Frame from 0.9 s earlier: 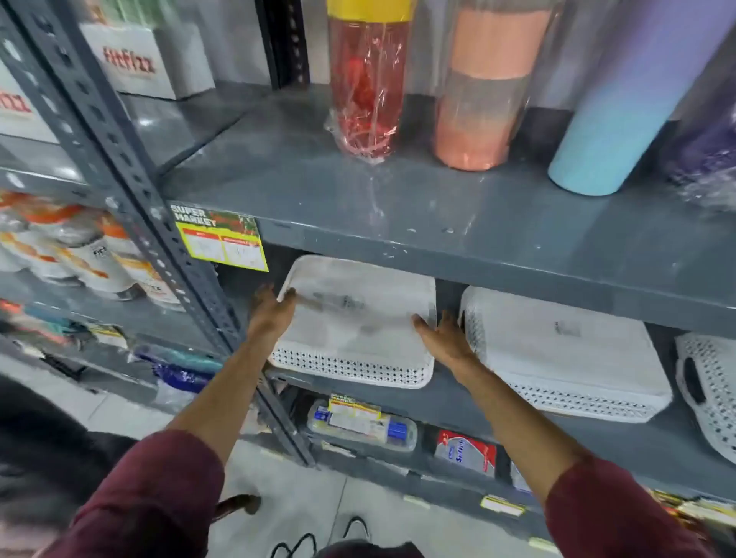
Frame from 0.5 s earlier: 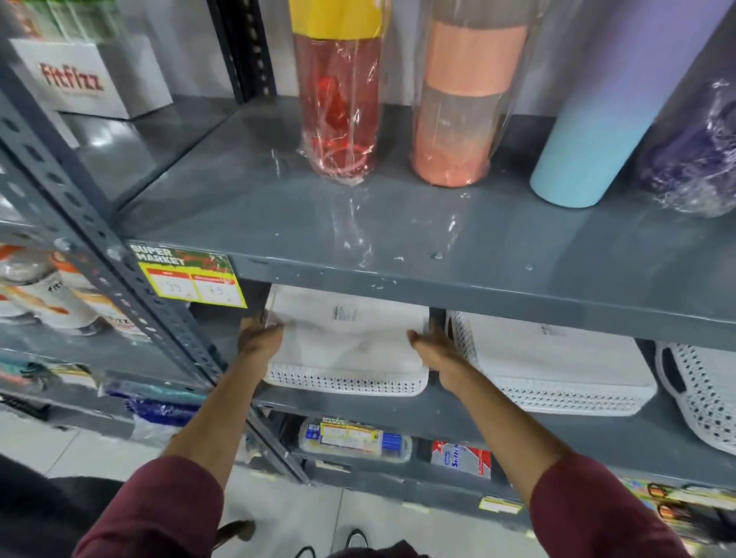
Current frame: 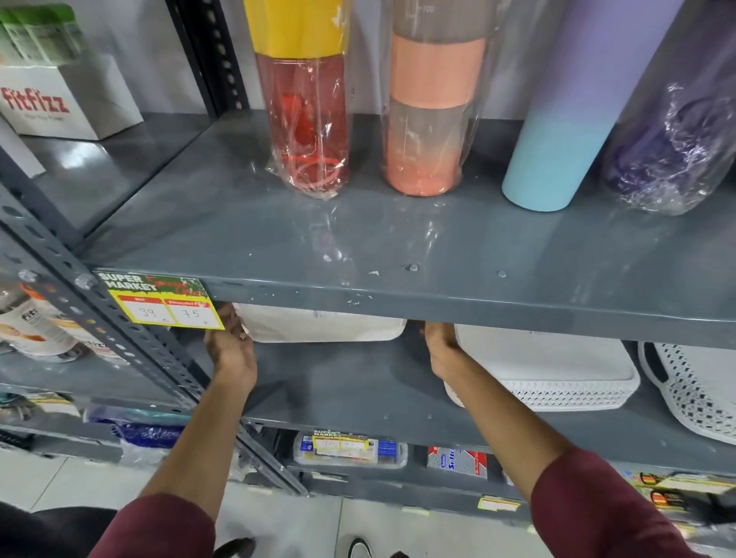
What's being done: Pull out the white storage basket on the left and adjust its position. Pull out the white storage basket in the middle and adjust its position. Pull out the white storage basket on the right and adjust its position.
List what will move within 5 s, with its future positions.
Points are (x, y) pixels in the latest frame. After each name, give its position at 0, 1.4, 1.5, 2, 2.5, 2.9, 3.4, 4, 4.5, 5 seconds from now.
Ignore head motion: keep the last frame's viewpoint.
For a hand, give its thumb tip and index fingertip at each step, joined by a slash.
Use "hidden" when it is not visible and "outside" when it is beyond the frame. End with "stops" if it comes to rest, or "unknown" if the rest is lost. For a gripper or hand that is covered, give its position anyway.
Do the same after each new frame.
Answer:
white perforated storage basket: (322, 323) (306, 341) stops
white perforated storage basket: (543, 366) (547, 371) (557, 370) (560, 363) (601, 341) (609, 352) (556, 362) (567, 364) stops
white perforated storage basket: (697, 385) (697, 385) (697, 385) (697, 385) (697, 385) (697, 385) (697, 385) (697, 385) outside outside
left hand: (232, 318)/(239, 309) (399, 304)/(386, 286) (452, 308)/(443, 293) (488, 349)/(464, 344) (474, 312)/(484, 305) (512, 324)/(504, 327) (452, 347)/(445, 317) (565, 333)/(548, 319) outside/(679, 360) (698, 377)/(684, 365)
right hand: (427, 309)/(418, 308) (516, 310)/(514, 302) (562, 321)/(564, 316) (612, 369)/(626, 356) (673, 354)/(646, 349) (629, 390)/(612, 380) (673, 373)/(636, 377) outside outside outside

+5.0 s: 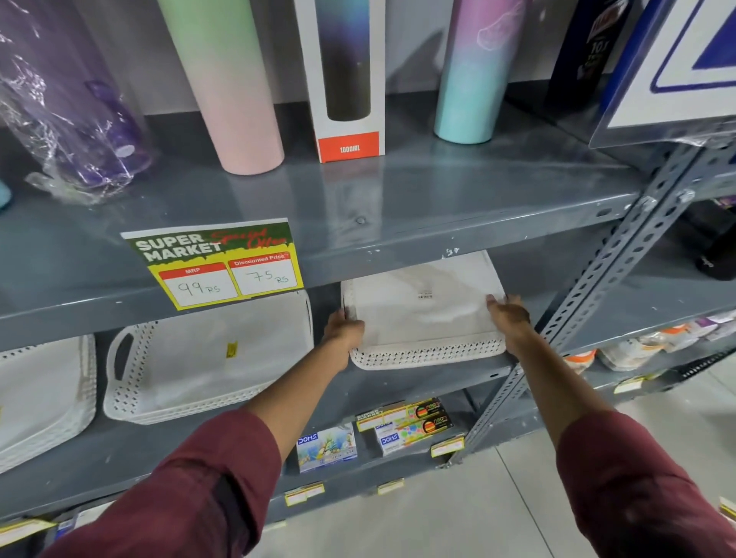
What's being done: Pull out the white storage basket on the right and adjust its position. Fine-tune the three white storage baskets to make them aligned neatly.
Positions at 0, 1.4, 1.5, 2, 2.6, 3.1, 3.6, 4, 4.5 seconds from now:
white perforated storage basket: (31, 397) (31, 397) (31, 397) (31, 397) outside (13, 420) (13, 418) (13, 401) (3, 414)
white perforated storage basket: (425, 308) (413, 316) (411, 316) (424, 319) (413, 325) (400, 320) (399, 319) (395, 308) (395, 316)
left hand: (357, 324)/(357, 316) (333, 315)/(329, 295) (333, 317)/(335, 295) (109, 346)/(104, 331) (108, 360)/(94, 345) (106, 372)/(106, 359) (107, 361)/(115, 364) (111, 349)/(120, 348) (101, 386)/(105, 364)
right hand: (488, 296)/(503, 302) (490, 307)/(508, 298) (480, 303)/(503, 285) (344, 291)/(368, 277) (299, 311)/(314, 304) (296, 319)/(309, 303) (299, 314)/(307, 303) (300, 306)/(306, 298) (302, 328)/(309, 308)

